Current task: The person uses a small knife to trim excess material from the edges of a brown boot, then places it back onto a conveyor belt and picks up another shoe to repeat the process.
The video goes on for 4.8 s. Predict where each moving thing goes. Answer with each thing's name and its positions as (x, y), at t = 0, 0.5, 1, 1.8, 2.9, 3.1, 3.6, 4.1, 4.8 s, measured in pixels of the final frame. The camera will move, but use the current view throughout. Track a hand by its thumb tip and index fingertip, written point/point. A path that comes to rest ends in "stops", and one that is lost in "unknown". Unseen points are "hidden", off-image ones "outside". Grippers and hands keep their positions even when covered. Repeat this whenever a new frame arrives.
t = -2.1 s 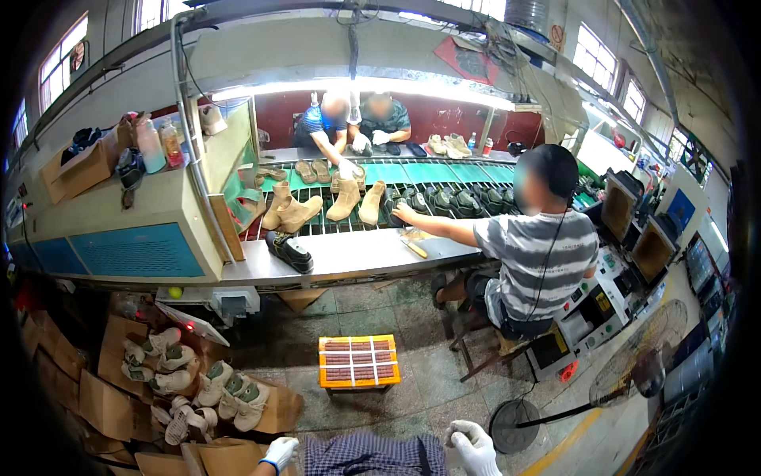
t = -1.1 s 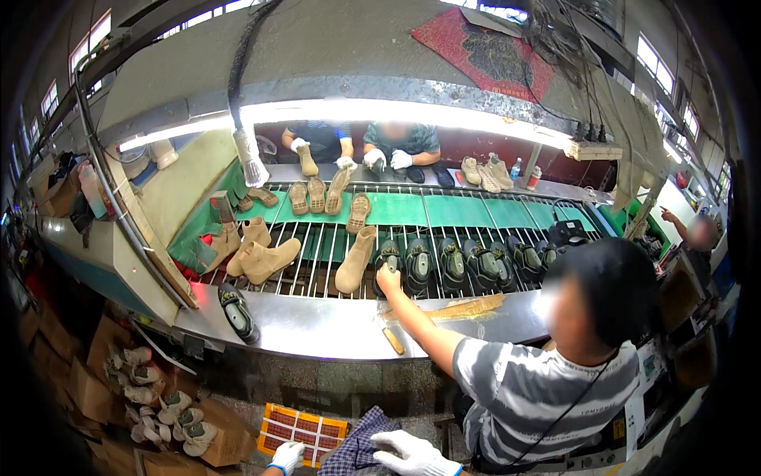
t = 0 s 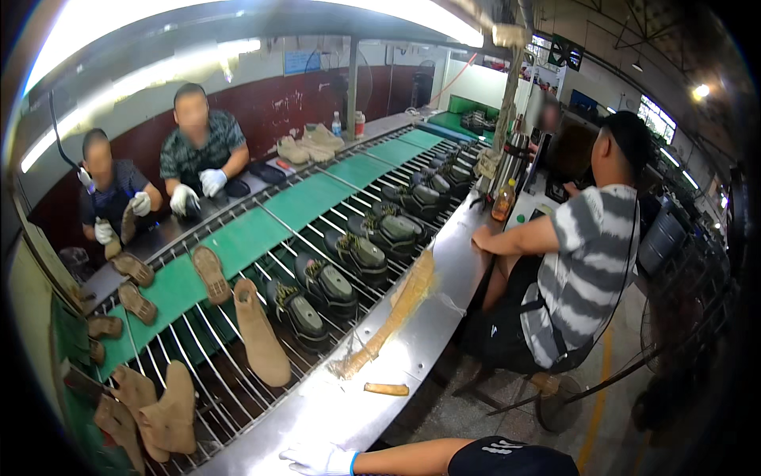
right hand: (288, 460)/(277, 447) (293, 459)/(284, 446) (278, 464)/(266, 451) (279, 453)/(275, 443) (285, 404)/(283, 387) (275, 430)/(267, 412) (282, 435)/(277, 422) (289, 449)/(282, 438) (225, 298)/(225, 275)

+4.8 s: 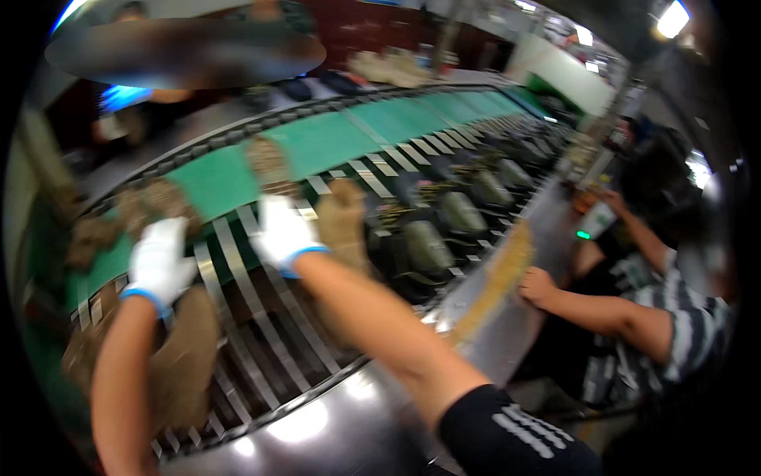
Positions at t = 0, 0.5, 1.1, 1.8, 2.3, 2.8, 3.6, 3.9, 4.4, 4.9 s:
tan suede boot: (344, 244) (344, 244) (344, 244) (335, 243) (371, 247) outside outside outside outside outside
brown rubber sole: (270, 168) (281, 164) (274, 440) outside outside outside (275, 436) outside outside outside
brown rubber sole: (172, 205) (176, 200) (123, 350) outside stops
left hand: (183, 266)/(178, 225) (199, 234)/(196, 222) (163, 421)/(128, 381) outside outside outside (226, 392)/(213, 389) (226, 446)/(236, 432) outside outside
right hand: (260, 232)/(268, 201) (276, 211)/(278, 208) (307, 470)/(291, 444) (326, 279)/(368, 234) (359, 229)/(364, 213) outside outside (473, 470)/outside outside outside

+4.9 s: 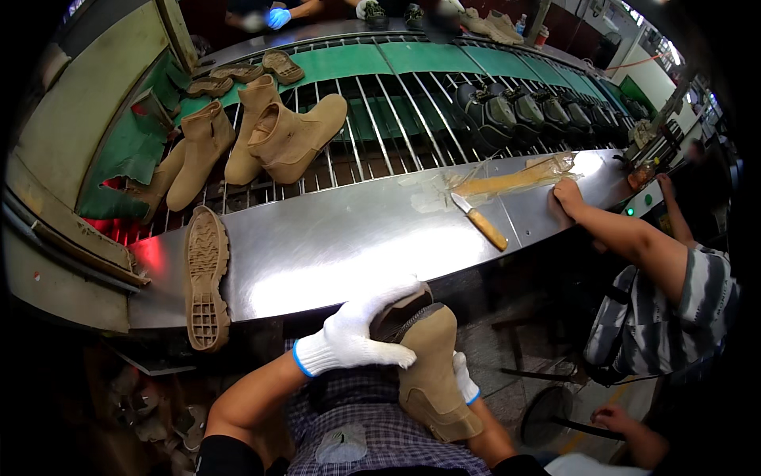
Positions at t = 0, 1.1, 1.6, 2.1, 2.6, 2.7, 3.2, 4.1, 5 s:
tan suede boot: (433, 375) (419, 376) (410, 371) (409, 361) (398, 362) (398, 364) (400, 362) (322, 379) (336, 403)
brown rubber sole: (400, 313) (383, 312) (373, 307) (399, 292) (389, 299) (391, 301) (380, 300) (273, 333) (304, 334)
left hand: (410, 361)/(412, 281) (395, 373)/(403, 294) (393, 365)/(399, 294) (382, 367)/(387, 297) (364, 377)/(366, 309) (362, 379)/(366, 312) (390, 345)/(389, 285) (324, 351)/(293, 311) (355, 336)/(370, 289)
right hand: (451, 344)/(413, 350) (446, 362)/(406, 352) (437, 357)/(400, 343) (428, 359)/(394, 343) (414, 365)/(382, 349) (412, 367)/(381, 351) (423, 349)/(395, 340) (316, 323)/(317, 273) (396, 334)/(390, 278)

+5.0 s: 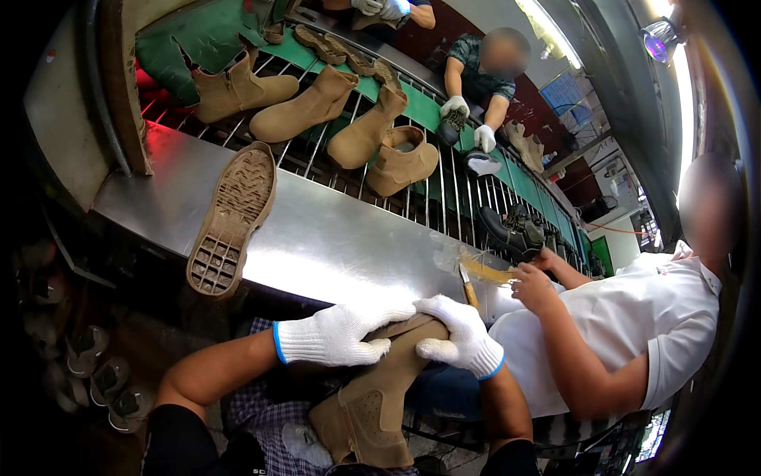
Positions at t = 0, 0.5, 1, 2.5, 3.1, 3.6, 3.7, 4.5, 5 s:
tan suede boot: (375, 399) (376, 394) (373, 390) (382, 383) (358, 362) (335, 377) (333, 376) (336, 369) (353, 371)
brown rubber sole: (402, 327) (420, 315) (404, 315) (420, 321) (382, 285) (361, 312) (375, 347) (359, 307) (395, 301)
left hand: (383, 344)/(413, 309) (410, 318)/(417, 293) (399, 322)/(408, 297) (402, 379)/(383, 306) (371, 347)/(383, 256) (339, 325)/(344, 289) (339, 325)/(343, 290) (342, 284)/(340, 271) (352, 267)/(359, 256)
right hand: (413, 352)/(419, 306) (416, 361)/(416, 306) (408, 342)/(412, 295) (412, 364)/(420, 293) (382, 326)/(373, 287) (374, 330)/(376, 305) (372, 317)/(369, 302) (353, 373)/(373, 320) (353, 341)/(377, 264)

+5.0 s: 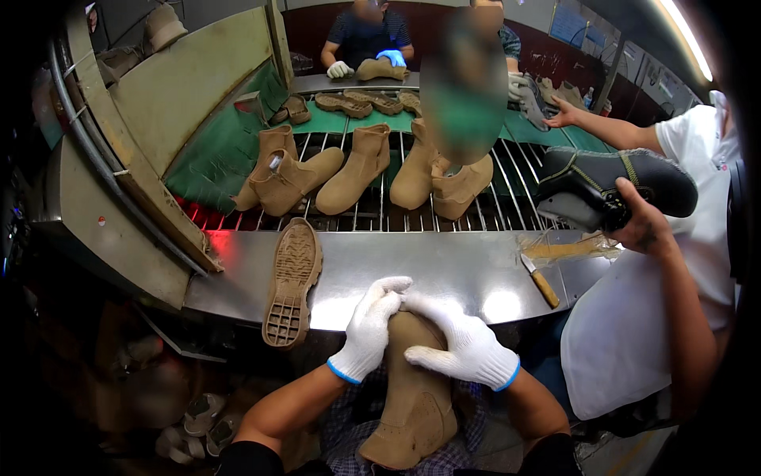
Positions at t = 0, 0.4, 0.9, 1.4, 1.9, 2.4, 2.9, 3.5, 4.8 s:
tan suede boot: (415, 390) (419, 371) (408, 284) (417, 266) (449, 243) (460, 250) (363, 222) (406, 299) (430, 291)
brown rubber sole: (433, 318) (447, 300) (460, 280) (474, 248) (479, 237) (482, 252) (401, 201) (416, 260) (449, 243)
small knife with wooden handle: (540, 281) (540, 281) (540, 281) (540, 281) (540, 281) hidden hidden (448, 308) (449, 270)
left hand: (399, 297)/(408, 285) (362, 324)/(392, 319) (395, 310)/(408, 237) (410, 313)/(387, 239) (442, 285)/(409, 231) (450, 289)/(417, 234) (371, 214)/(339, 199) (394, 323)/(353, 280) (418, 307)/(418, 268)
right hand: (406, 363)/(419, 288) (428, 364)/(475, 265) (483, 313)/(457, 196) (528, 249)/(497, 212) (480, 254)/(471, 218) (475, 237)/(466, 230) (506, 268)/(518, 244) (454, 320)/(464, 304) (452, 284)/(469, 275)

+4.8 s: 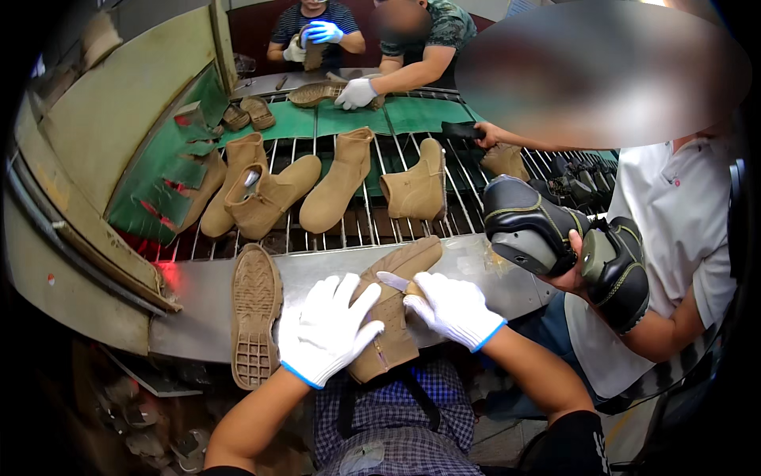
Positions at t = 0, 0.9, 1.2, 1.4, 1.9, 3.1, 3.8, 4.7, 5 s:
tan suede boot: (388, 312) (414, 294) (390, 319) (393, 315) (390, 312) (372, 308) (390, 293) (382, 289) (379, 299)
brown rubber sole: (402, 261) (399, 256) (379, 285) (390, 282) (387, 277) (363, 287) (370, 275) (369, 261) (385, 243)
small knife with wooden handle: (404, 286) (462, 270) (445, 284) (420, 318) (413, 304) (378, 317) (359, 313) (408, 294) (424, 268)
left hand: (378, 328)/(373, 290) (394, 316)/(396, 242) (345, 334)/(321, 284) (372, 315)/(358, 273) (360, 301)/(358, 274) (339, 341)/(323, 282) (348, 327)/(327, 276) (343, 327)/(344, 292) (394, 284)/(371, 224)
right hand: (409, 300)/(426, 288) (444, 277)/(441, 277) (436, 301)/(440, 292) (426, 335)/(433, 313) (417, 318)/(420, 309) (386, 328)/(402, 317) (357, 334)/(376, 324) (413, 308)/(420, 297) (424, 277)/(425, 281)

